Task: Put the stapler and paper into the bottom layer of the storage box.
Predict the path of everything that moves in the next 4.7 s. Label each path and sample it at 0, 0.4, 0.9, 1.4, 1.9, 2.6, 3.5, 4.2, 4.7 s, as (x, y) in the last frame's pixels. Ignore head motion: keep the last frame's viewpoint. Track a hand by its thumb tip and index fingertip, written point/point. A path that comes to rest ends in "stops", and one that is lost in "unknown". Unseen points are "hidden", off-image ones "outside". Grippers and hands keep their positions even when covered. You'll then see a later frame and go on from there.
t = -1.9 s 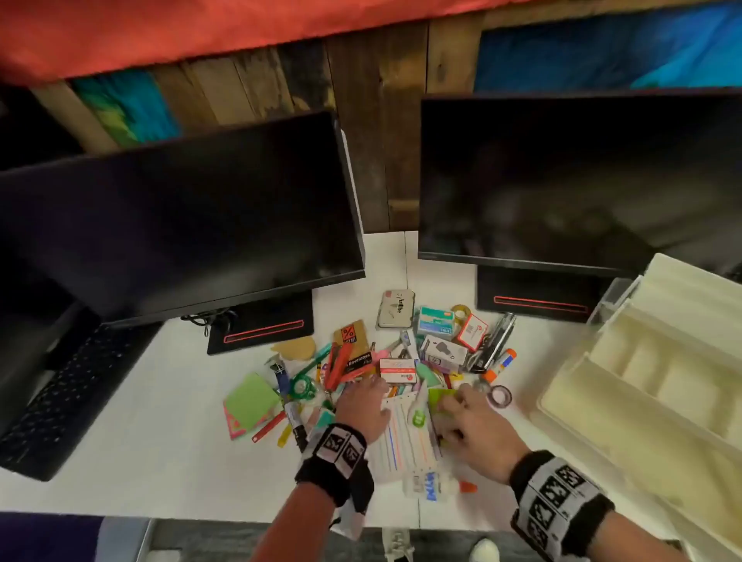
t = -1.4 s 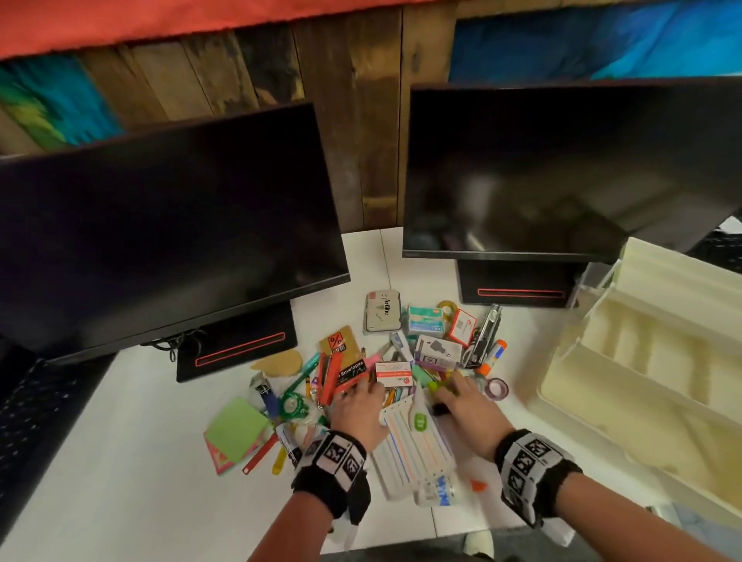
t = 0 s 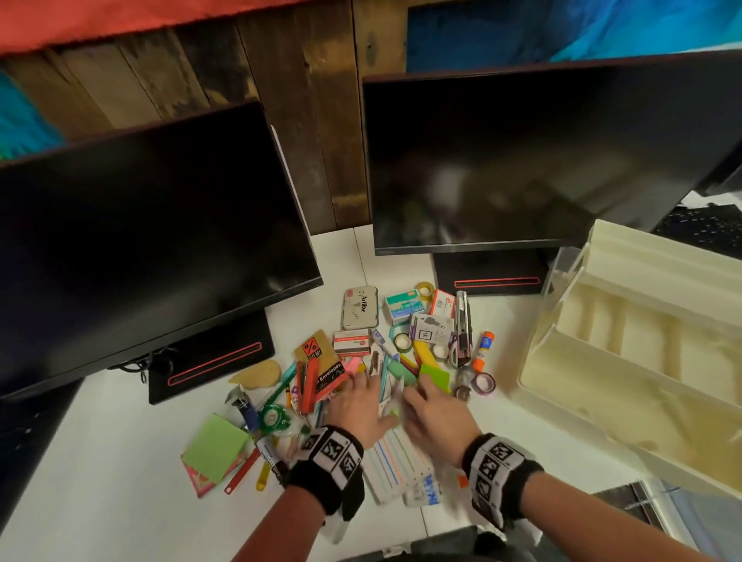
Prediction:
striped paper pack: (394, 458) (397, 463) (397, 431) (383, 418) (403, 344) (642, 422) (644, 411) (656, 388) (656, 388)
black and silver stapler: (463, 327) (463, 327) (462, 319) (461, 329) (474, 307) (702, 344) (694, 425) (650, 412) (596, 404)
left hand: (394, 408)/(374, 379) (384, 426)/(367, 389) (379, 407)/(366, 403) (373, 375)/(369, 371) (382, 332)/(373, 327) (598, 381)/(595, 382) (608, 385)/(596, 379) (604, 357)/(604, 360) (612, 397)/(597, 387)
right hand: (409, 438)/(409, 412) (399, 419)/(405, 398) (442, 350)/(472, 340) (467, 342)/(476, 348) (481, 318)/(481, 328) outside/(732, 339) outside/(706, 420) (705, 416)/(670, 407) (642, 393)/(627, 398)

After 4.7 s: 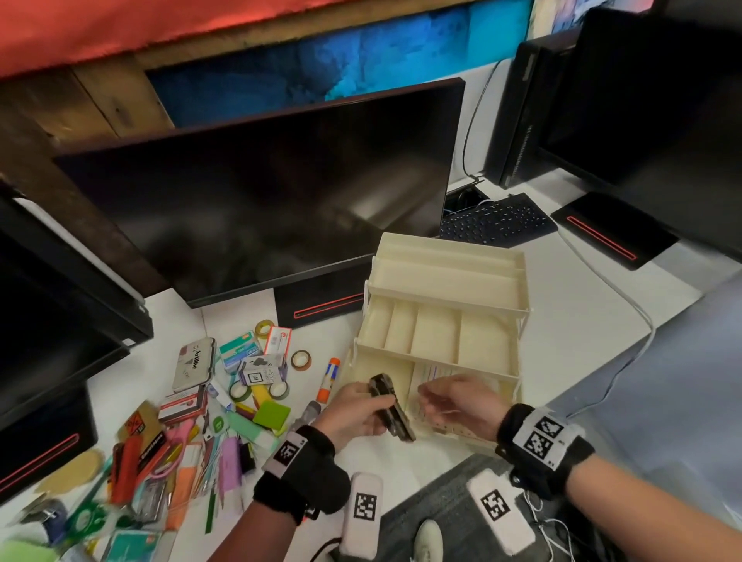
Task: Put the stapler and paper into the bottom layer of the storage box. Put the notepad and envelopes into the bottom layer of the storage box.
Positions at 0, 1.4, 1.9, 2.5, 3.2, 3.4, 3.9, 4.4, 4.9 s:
striped paper pack: (429, 377) (450, 390) (437, 393) (432, 387) stops
black and silver stapler: (392, 407) (402, 362) stops
green and pink notepads: (23, 552) (23, 552) (23, 552) (23, 552) (23, 552) (23, 552) outside outside outside
brown coin envelope pack: (141, 430) (141, 430) (141, 430) (141, 430) (141, 430) (138, 432) (206, 404) (219, 388) (195, 391)
left hand: (396, 398)/(390, 391) (414, 384)/(402, 372) (414, 388)/(407, 377) (206, 462)/(211, 471) (99, 492)/(114, 490) (79, 503)/(94, 502) outside outside outside
right hand: (426, 385)/(417, 393) (456, 402)/(452, 401) (445, 398)/(463, 408) (297, 444)/(292, 453) (137, 444)/(148, 447) (144, 438)/(144, 444) (215, 397)/(205, 392) (190, 371)/(194, 385) (175, 380)/(194, 376)

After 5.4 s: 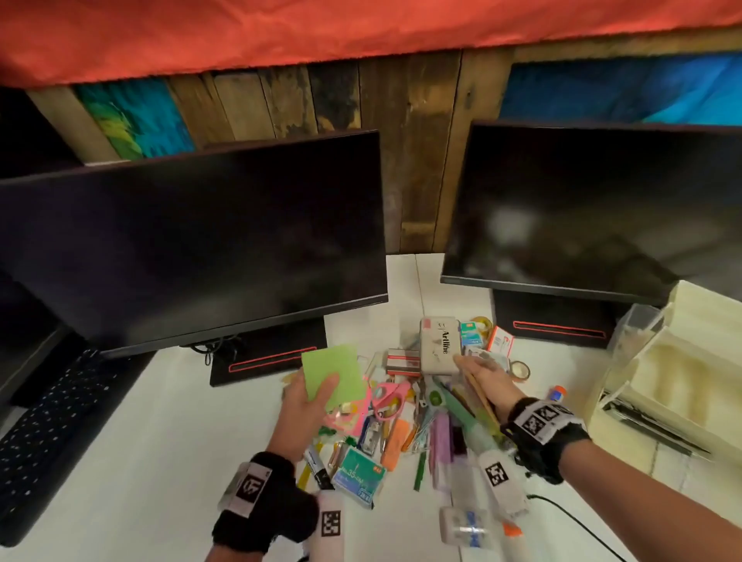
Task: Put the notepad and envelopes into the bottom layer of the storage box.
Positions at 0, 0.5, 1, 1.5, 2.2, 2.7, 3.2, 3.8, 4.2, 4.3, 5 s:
green and pink notepads: (334, 378) (501, 400) (667, 483) (686, 488) (658, 459) (658, 455) (676, 460) (685, 461) (692, 461) stops
brown coin envelope pack: (480, 396) (664, 539) outside outside (725, 557) outside outside (702, 493) (707, 495) (720, 500) (740, 512)
Artline stamp pad tin: (441, 344) (581, 431) outside outside outside outside hidden hidden hidden hidden hidden
left hand: (335, 373)/(340, 363) (508, 399)/(513, 383) (679, 466)/(710, 445) (697, 468)/(728, 486) (654, 434)/(679, 444) (655, 438)/(684, 451) (691, 446)/(724, 473) (735, 468)/(731, 475) (741, 471)/(730, 476) outside/(730, 476) (726, 479)/(728, 489)
right hand: (456, 359)/(449, 362) (614, 452)/(590, 461) outside outside outside/(692, 493) outside outside outside/(737, 513) outside/(731, 484) (741, 519)/(740, 482) outside

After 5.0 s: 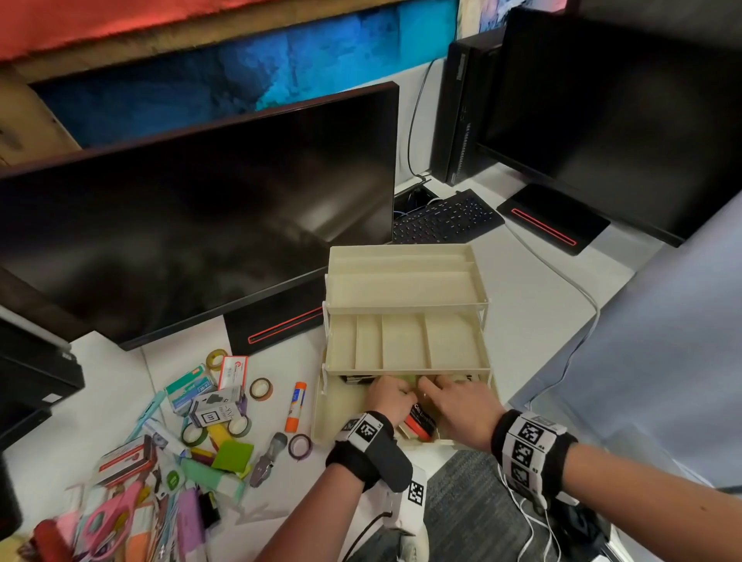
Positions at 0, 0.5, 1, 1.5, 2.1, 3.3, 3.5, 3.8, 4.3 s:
green and pink notepads: (400, 389) (404, 385) (386, 393) (384, 394) (425, 402) (456, 388) (454, 388) (457, 385) (466, 381)
brown coin envelope pack: (420, 419) (429, 418) (435, 423) (435, 419) hidden (456, 427) stops
left hand: (414, 393)/(420, 398) (427, 401)/(425, 411) (390, 406)/(403, 406) (395, 403)/(404, 404) (430, 412)/(433, 398) (442, 384)/(439, 381) (442, 388)/(440, 379) (437, 386)/(447, 380) (455, 378)/(446, 375)
right hand: (433, 416)/(418, 382) (446, 410)/(428, 388) (438, 421)/(425, 425) (440, 421)/(436, 422) (427, 386)/(428, 393) (451, 400)/(466, 377) (451, 409)/(452, 388) (458, 406)/(454, 399) (459, 410)/(459, 416)

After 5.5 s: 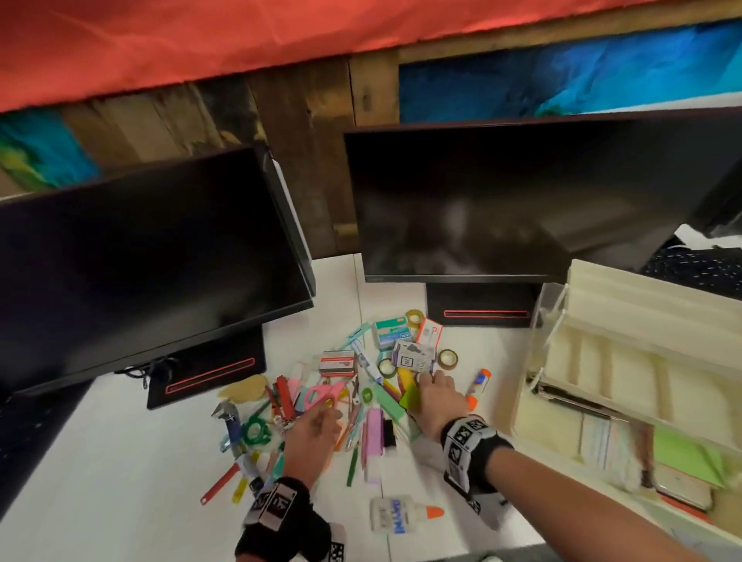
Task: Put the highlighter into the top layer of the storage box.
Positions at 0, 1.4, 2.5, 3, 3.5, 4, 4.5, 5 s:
small green sticky pad: (410, 397) (562, 436) (702, 452) (701, 456) stops
yellow highlighter: (406, 379) hidden (494, 362) (576, 398) (733, 306) (716, 348) (730, 353) (730, 353)
mint green highlighter: (391, 407) (430, 407) (471, 379) (512, 359) (569, 296) (633, 302) (649, 310) (666, 312)
left hand: (331, 413)/(342, 415) (417, 399)/(437, 382) (484, 386)/(491, 357) (576, 374)/(564, 366) (622, 299)/(618, 296) (670, 306)/(689, 279) (706, 296)/(705, 287) (662, 290)/(648, 267)
right hand: (414, 404)/(421, 379) (573, 448)/(580, 439) (659, 458)/(663, 452) (646, 440)/(636, 442) (726, 319)/(717, 313) (731, 354)/(701, 336) outside (722, 319)/(720, 309)

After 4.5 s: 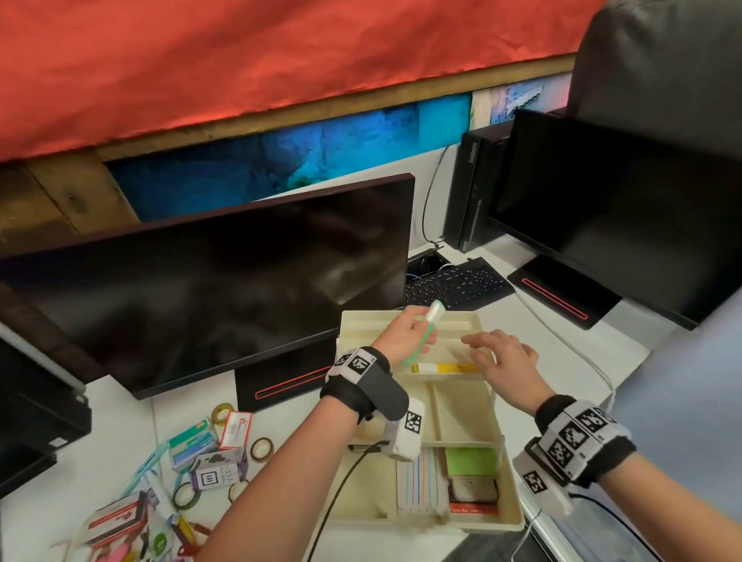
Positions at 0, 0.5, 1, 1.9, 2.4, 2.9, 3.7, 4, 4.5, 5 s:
mint green highlighter: (424, 331) (435, 329) (432, 348) (432, 348) (432, 348) (432, 348) (432, 348) (432, 348) (432, 348) hidden
purple highlighter: outside outside outside outside (178, 532) (80, 528) (66, 545) (77, 521) (185, 448) (451, 308)
orange highlighter: hidden hidden hidden outside outside outside outside outside outside (313, 355)
pink highlighter: outside outside outside outside outside outside (26, 561) outside (39, 514) (340, 362)
light blue highlighter: hidden hidden hidden hidden hidden hidden hidden hidden (122, 509) (407, 342)
left hand: (426, 322)/(429, 312) (385, 332)/(376, 312) (131, 554)/(149, 554) outside outside outside outside outside (28, 517)/(21, 514) (351, 344)/(347, 351)
right hand: (473, 349)/(460, 338) (442, 338)/(442, 328) (359, 413)/(347, 400) outside (149, 561)/(173, 561) outside outside/(85, 559) (41, 561)/(70, 557) (131, 470)/(141, 487) (414, 316)/(422, 320)

